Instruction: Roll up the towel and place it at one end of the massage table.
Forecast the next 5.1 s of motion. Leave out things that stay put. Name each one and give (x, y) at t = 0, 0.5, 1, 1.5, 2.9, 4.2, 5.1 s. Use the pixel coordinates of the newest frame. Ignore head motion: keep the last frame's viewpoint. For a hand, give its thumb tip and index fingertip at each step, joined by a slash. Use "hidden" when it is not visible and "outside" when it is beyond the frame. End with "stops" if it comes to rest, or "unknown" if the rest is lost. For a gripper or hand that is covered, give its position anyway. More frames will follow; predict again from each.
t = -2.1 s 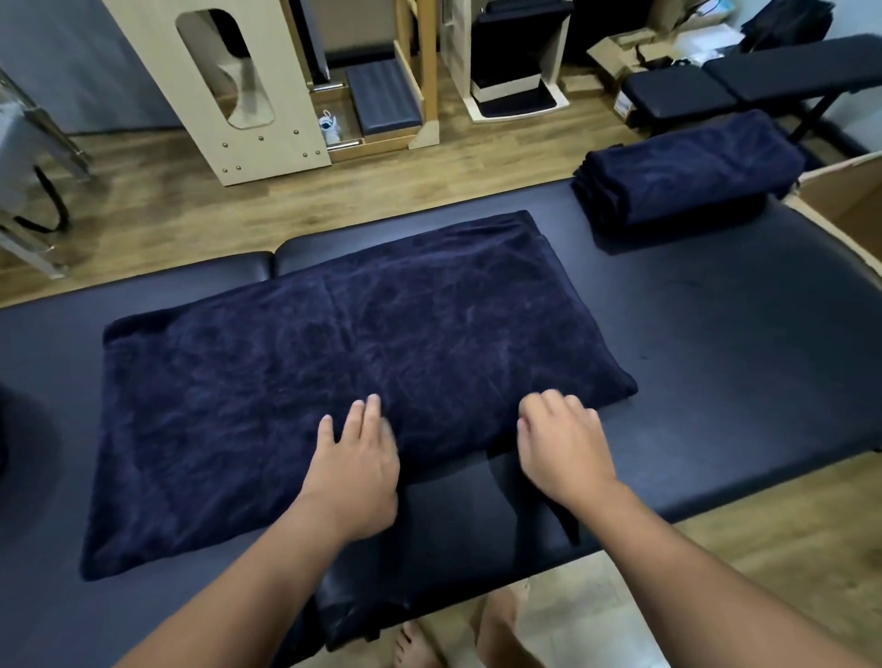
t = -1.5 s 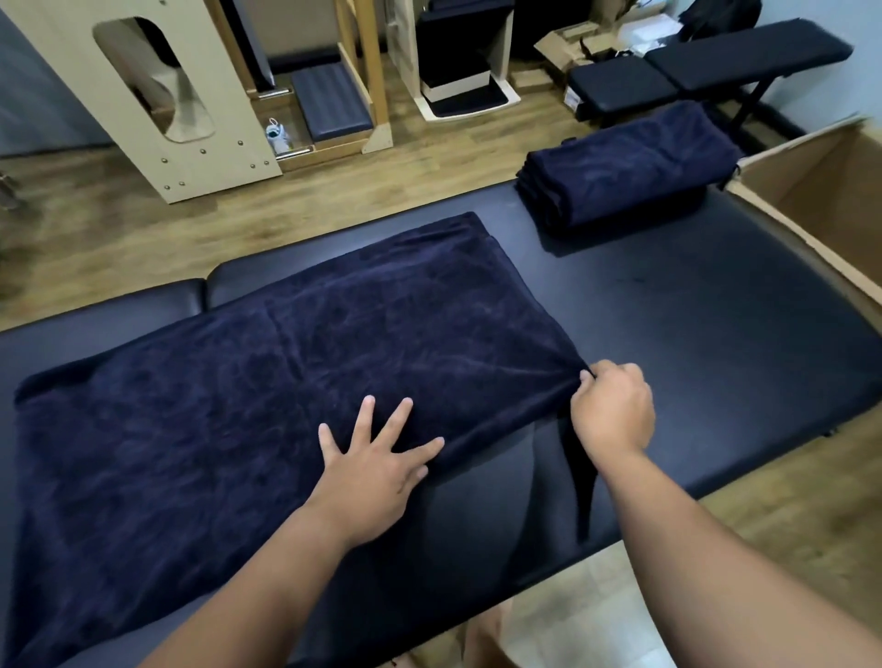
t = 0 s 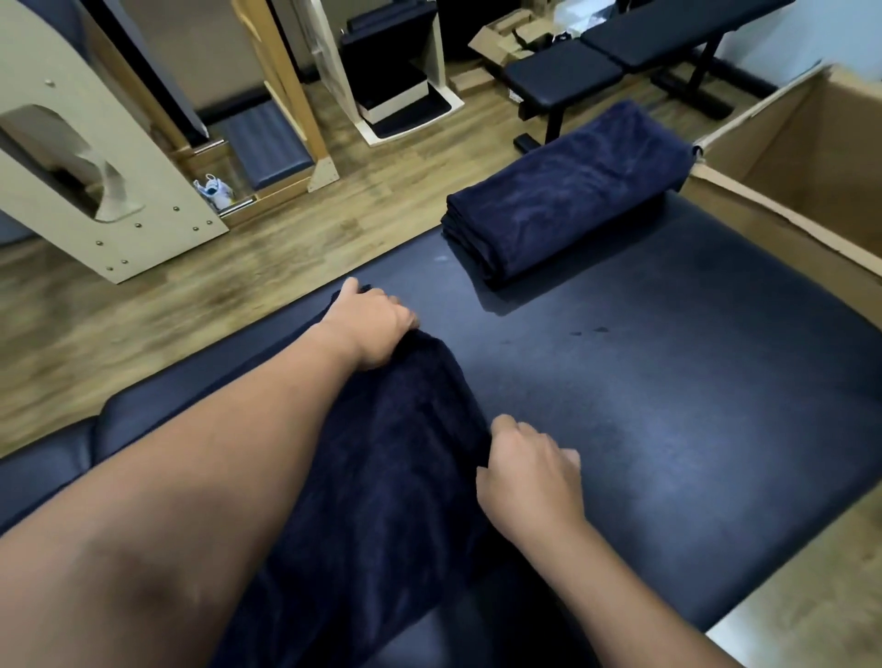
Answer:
navy towel: (365, 489) (194, 583) outside outside outside outside (44, 557)
left hand: (380, 331)/(398, 334) (190, 429)/(214, 423) outside outside outside outside outside
right hand: (490, 458)/(496, 444) (275, 628)/(264, 591) outside outside outside (78, 646)/(32, 622) (93, 459)/(128, 442)

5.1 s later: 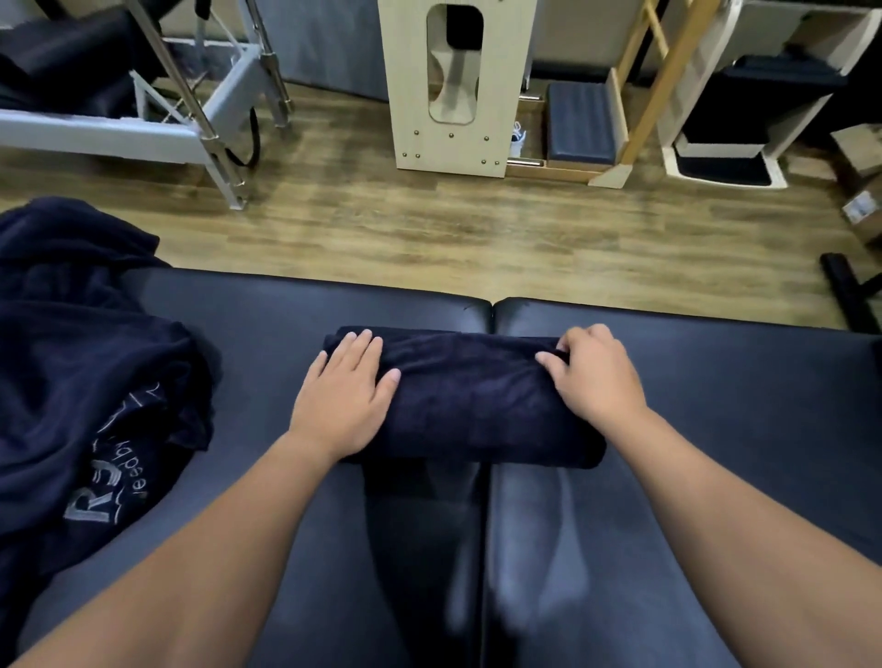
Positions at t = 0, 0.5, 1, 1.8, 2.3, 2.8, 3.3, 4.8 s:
navy towel: (466, 397) (467, 412) (485, 396) (462, 398) (448, 399) (475, 488) (691, 667) outside
left hand: (390, 370)/(374, 337) (531, 339)/(523, 335) (548, 335)/(527, 353) (404, 368)/(417, 338) (366, 377)/(352, 354) (395, 467)/(389, 418) (596, 617)/(582, 540) outside
right hand: (540, 353)/(558, 355) (569, 362)/(578, 353) (579, 369)/(583, 377) (532, 361)/(556, 337) (524, 389)/(539, 349) (573, 489)/(584, 431) outside/(816, 621) outside

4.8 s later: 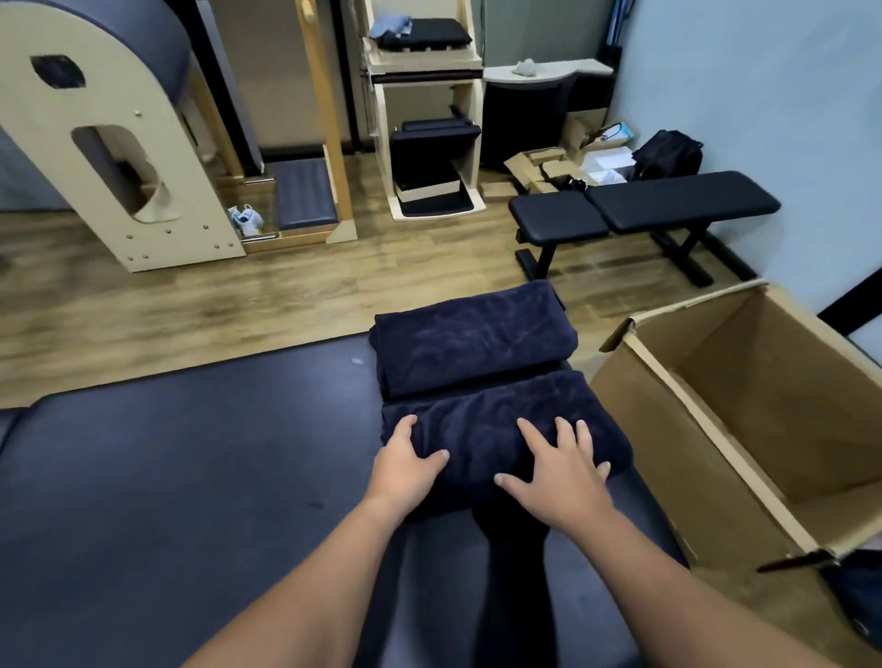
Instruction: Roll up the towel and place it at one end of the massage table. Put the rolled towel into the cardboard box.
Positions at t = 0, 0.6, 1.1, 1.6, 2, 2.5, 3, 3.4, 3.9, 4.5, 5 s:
left hand: (445, 449)/(412, 412) (416, 467)/(394, 445) (201, 641)/(189, 633) outside outside outside unknown
right hand: (495, 471)/(525, 413) (492, 462)/(519, 411) (295, 579)/(314, 524) outside outside outside outside outside outside outside outside

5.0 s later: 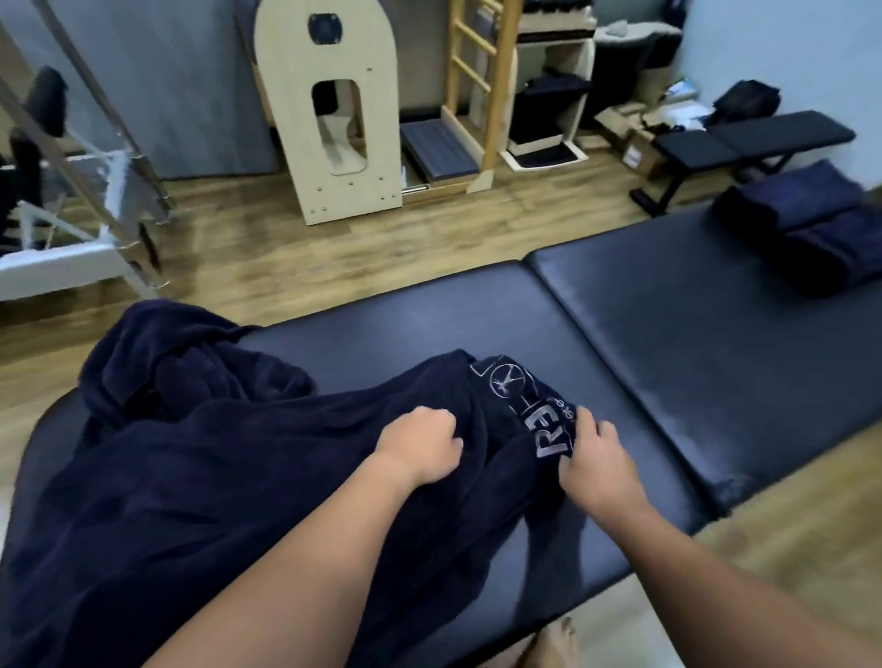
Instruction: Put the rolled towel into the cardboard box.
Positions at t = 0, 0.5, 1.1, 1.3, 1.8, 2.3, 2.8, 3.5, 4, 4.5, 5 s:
navy towel with white logo: (296, 496) (405, 491) (535, 450) (532, 466) (524, 474) (622, 392) (664, 399) (691, 375) (683, 360) (669, 364) (603, 348)
left hand: (455, 435)/(441, 444) (477, 419)/(476, 397) (592, 349)/(584, 332) (584, 423)/(573, 406) (562, 393)/(556, 379) (671, 270)/(662, 272) (691, 313)/(678, 315) (671, 276)/(674, 280) (710, 312)/(672, 283) (704, 320)/(673, 276) (684, 338)/(666, 279)
right hand: (576, 459)/(576, 426) (515, 476)/(528, 466) (762, 414)/(748, 396) (694, 445)/(684, 432) (698, 448)/(706, 448) (872, 408)/(881, 417) (856, 385)/(856, 391) outside/(878, 370) (807, 360)/(808, 349) (729, 293)/(723, 287) (659, 233)/(655, 226)

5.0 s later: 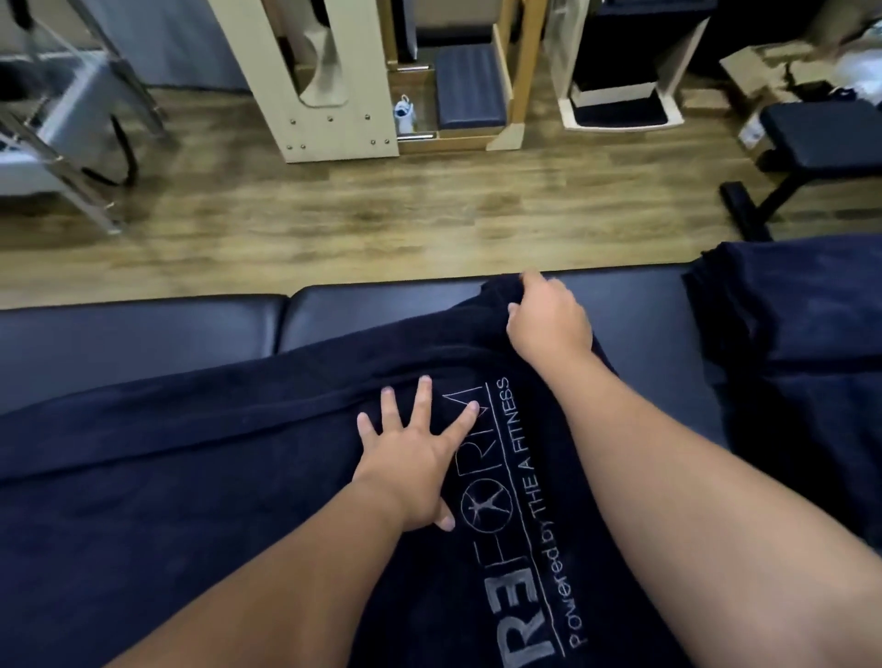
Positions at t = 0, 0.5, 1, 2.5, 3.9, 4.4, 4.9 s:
navy towel with white logo: (317, 482) (324, 479) (285, 483) (351, 441) (339, 501) (284, 594) (262, 551)
left hand: (445, 518)/(473, 398) (445, 518)/(471, 398) (450, 524)/(462, 404) (417, 408)/(403, 313) (458, 518)/(451, 507) outside outside
right hand: (519, 305)/(525, 288) (594, 275)/(606, 268) (443, 388)/(454, 339) (505, 292)/(511, 263) (639, 574)/(679, 527) outside outside

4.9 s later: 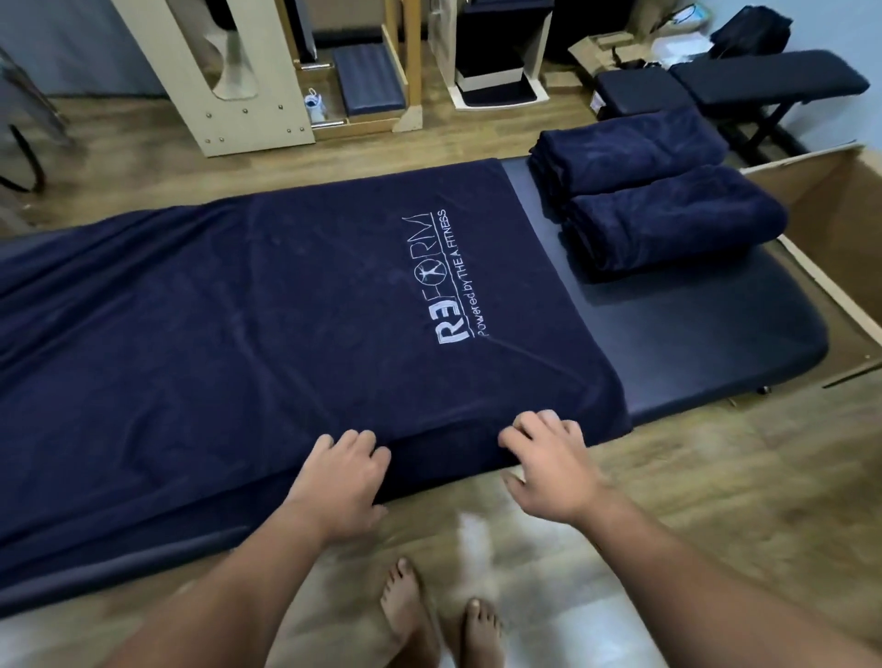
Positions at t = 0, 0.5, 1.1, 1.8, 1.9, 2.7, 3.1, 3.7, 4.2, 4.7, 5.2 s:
navy towel with white logo: (269, 344) (240, 374) (245, 384) (189, 385) (193, 392) (228, 388) (228, 388) (201, 386) (189, 390) (162, 383) (157, 375)
left hand: (375, 521)/(365, 487) (404, 524)/(404, 527) (178, 605)/(185, 576) (11, 665)/(42, 642) outside (34, 471)/(38, 454) (8, 357)/(7, 342) (30, 263)/(2, 240) outside outside outside
right hand: (514, 481)/(512, 453) (540, 478)/(539, 469) (363, 501)/(355, 469) (193, 539)/(191, 440) (193, 536)/(190, 437) (142, 435)/(176, 407) (147, 322)/(161, 297) (111, 301)/(106, 222) (92, 287)/(96, 211) (1, 389)/(0, 332) outside

